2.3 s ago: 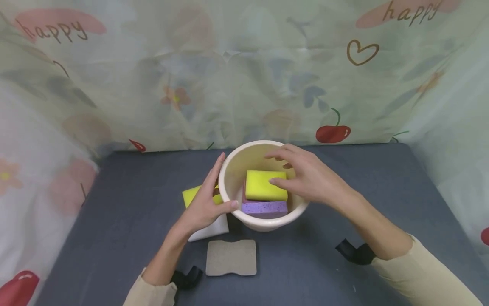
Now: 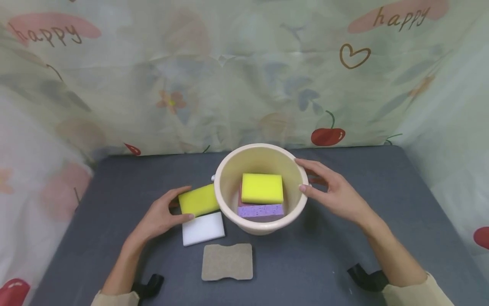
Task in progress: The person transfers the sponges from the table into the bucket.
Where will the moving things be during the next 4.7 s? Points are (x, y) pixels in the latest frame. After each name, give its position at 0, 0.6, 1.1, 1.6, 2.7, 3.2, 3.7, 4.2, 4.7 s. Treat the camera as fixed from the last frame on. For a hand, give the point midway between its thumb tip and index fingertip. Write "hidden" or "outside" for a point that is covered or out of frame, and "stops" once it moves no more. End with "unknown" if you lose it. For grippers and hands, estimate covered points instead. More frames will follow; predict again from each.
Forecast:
yellow sponge: (199, 201) (201, 200) (200, 199) (193, 194) (184, 177) (190, 173) (204, 169) (219, 170) (241, 171)
left hand: (195, 200) (200, 199) (199, 199) (190, 194) (179, 179) (185, 176) (196, 172) (213, 172) (233, 173)

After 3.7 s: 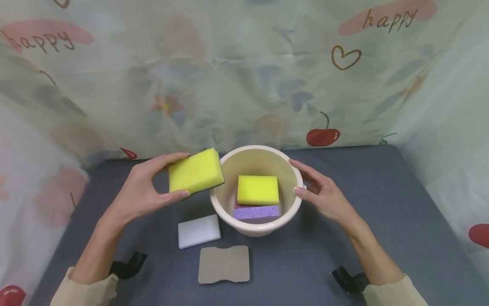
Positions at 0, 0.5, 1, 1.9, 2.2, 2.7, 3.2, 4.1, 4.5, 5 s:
yellow sponge: (196, 172) (212, 172) (233, 173) (252, 184) (255, 186) (262, 188) (257, 205) stops
left hand: (191, 174) (207, 175) (227, 175) (247, 182) (250, 185) (255, 189) (256, 190) (247, 191) (232, 189) (209, 194)

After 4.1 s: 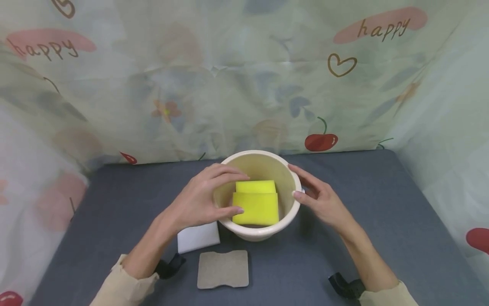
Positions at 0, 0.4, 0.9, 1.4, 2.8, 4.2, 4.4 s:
white sponge: (199, 236) (199, 236) (199, 236) (199, 236) (198, 235) (188, 218) (181, 208)
left hand: (246, 194) (231, 192) (208, 198) (201, 209) (202, 232) (193, 215) (186, 206)

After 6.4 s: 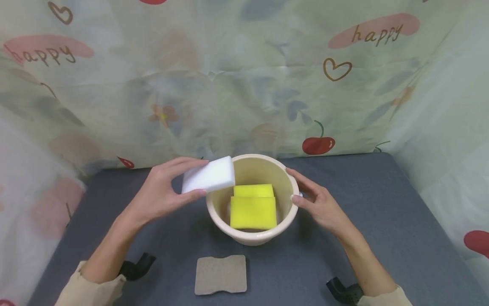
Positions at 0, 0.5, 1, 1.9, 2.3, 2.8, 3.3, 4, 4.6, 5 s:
white sponge: (209, 175) (227, 175) (241, 178) (250, 181) (255, 180) (254, 190) (252, 184) stops
left hand: (209, 178) (226, 179) (241, 179) (250, 180) (253, 181) (253, 183) (250, 183) (229, 185) (211, 195) (203, 204)

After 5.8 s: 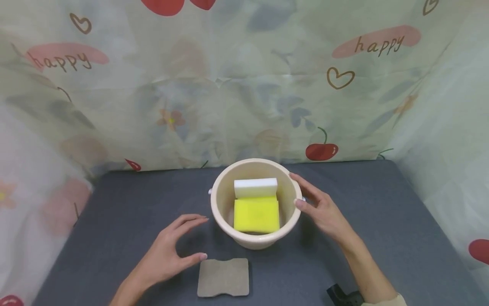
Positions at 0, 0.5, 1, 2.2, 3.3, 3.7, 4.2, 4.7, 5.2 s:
gray contoured sponge: (223, 277) (223, 277) (223, 277) (222, 273) (219, 281) (220, 282) (219, 272) (224, 247) (226, 233)
left hand: (209, 233) (216, 254) (223, 266) (227, 269) (222, 277) (223, 276) (223, 265) (229, 242) (231, 227)

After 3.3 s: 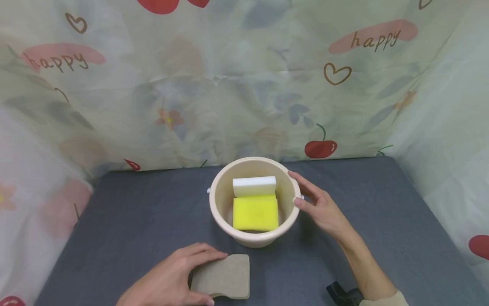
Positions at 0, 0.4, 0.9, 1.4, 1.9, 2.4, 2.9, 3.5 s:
gray contoured sponge: (220, 276) (221, 277) (221, 268) (225, 244) (228, 229) (239, 214) (252, 193) (257, 190)
left hand: (223, 273) (224, 272) (224, 261) (229, 238) (232, 223) (241, 210) (253, 192) (258, 189)

